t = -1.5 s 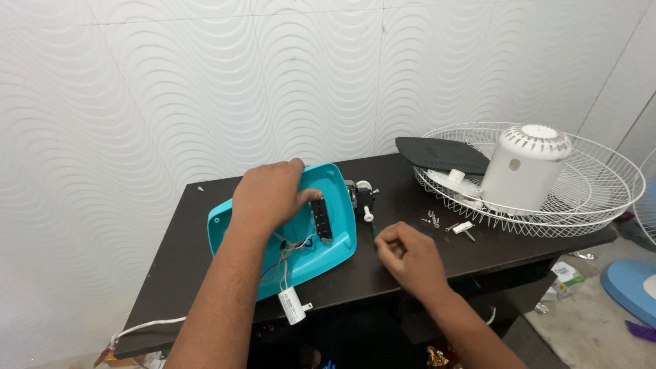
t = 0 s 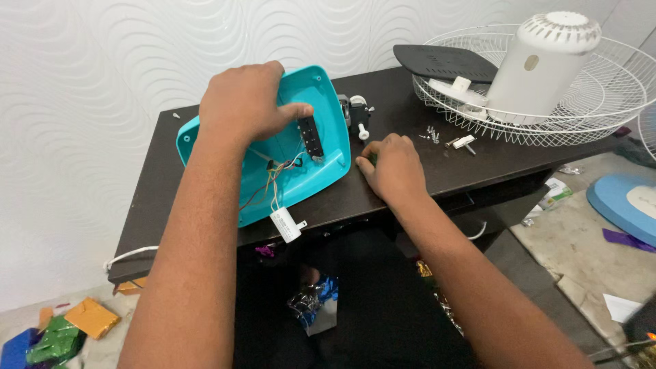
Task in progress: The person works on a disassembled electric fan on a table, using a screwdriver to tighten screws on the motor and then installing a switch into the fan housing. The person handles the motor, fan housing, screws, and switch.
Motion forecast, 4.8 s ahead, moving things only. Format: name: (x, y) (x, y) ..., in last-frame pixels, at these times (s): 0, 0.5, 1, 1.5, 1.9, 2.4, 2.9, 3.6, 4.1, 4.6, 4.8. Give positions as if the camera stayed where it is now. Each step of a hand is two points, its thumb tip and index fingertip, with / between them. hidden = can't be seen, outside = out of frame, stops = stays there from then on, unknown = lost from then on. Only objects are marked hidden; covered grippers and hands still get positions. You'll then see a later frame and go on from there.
green-handled screwdriver: hidden (389, 134) (334, 117) (332, 121) (326, 117) (311, 110) (309, 112) (318, 110) stops
left hand: (309, 116)/(270, 94) (284, 133)/(265, 88) (287, 135)/(267, 88) (289, 138)/(268, 92) stops
right hand: (358, 163)/(366, 157) (390, 143)/(396, 127) (330, 129)/(335, 106) (326, 134)/(325, 108) (314, 124)/(325, 115) (314, 114)/(332, 113) (308, 116)/(325, 117) (330, 127)/(322, 103) (335, 135)/(316, 102) (344, 136)/(313, 108) (349, 134)/(315, 109)

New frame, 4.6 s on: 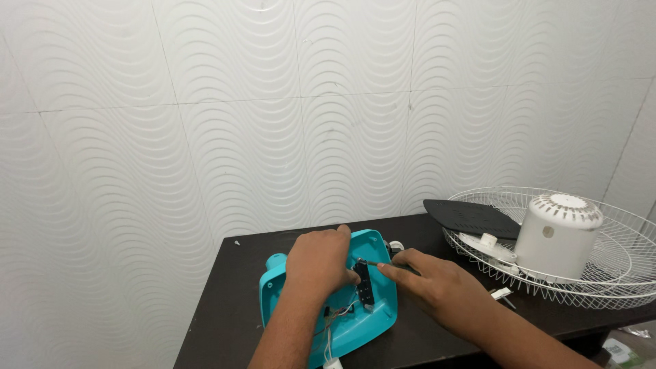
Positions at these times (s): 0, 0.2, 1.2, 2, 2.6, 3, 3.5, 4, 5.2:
right hand: (402, 286)/(379, 263) (407, 285)/(381, 264) (404, 284)/(381, 261) (376, 273)/(380, 266) (383, 276)/(389, 266) (383, 277)/(392, 268) (384, 279)/(384, 265) (384, 281)/(381, 265) (376, 271)/(382, 275)

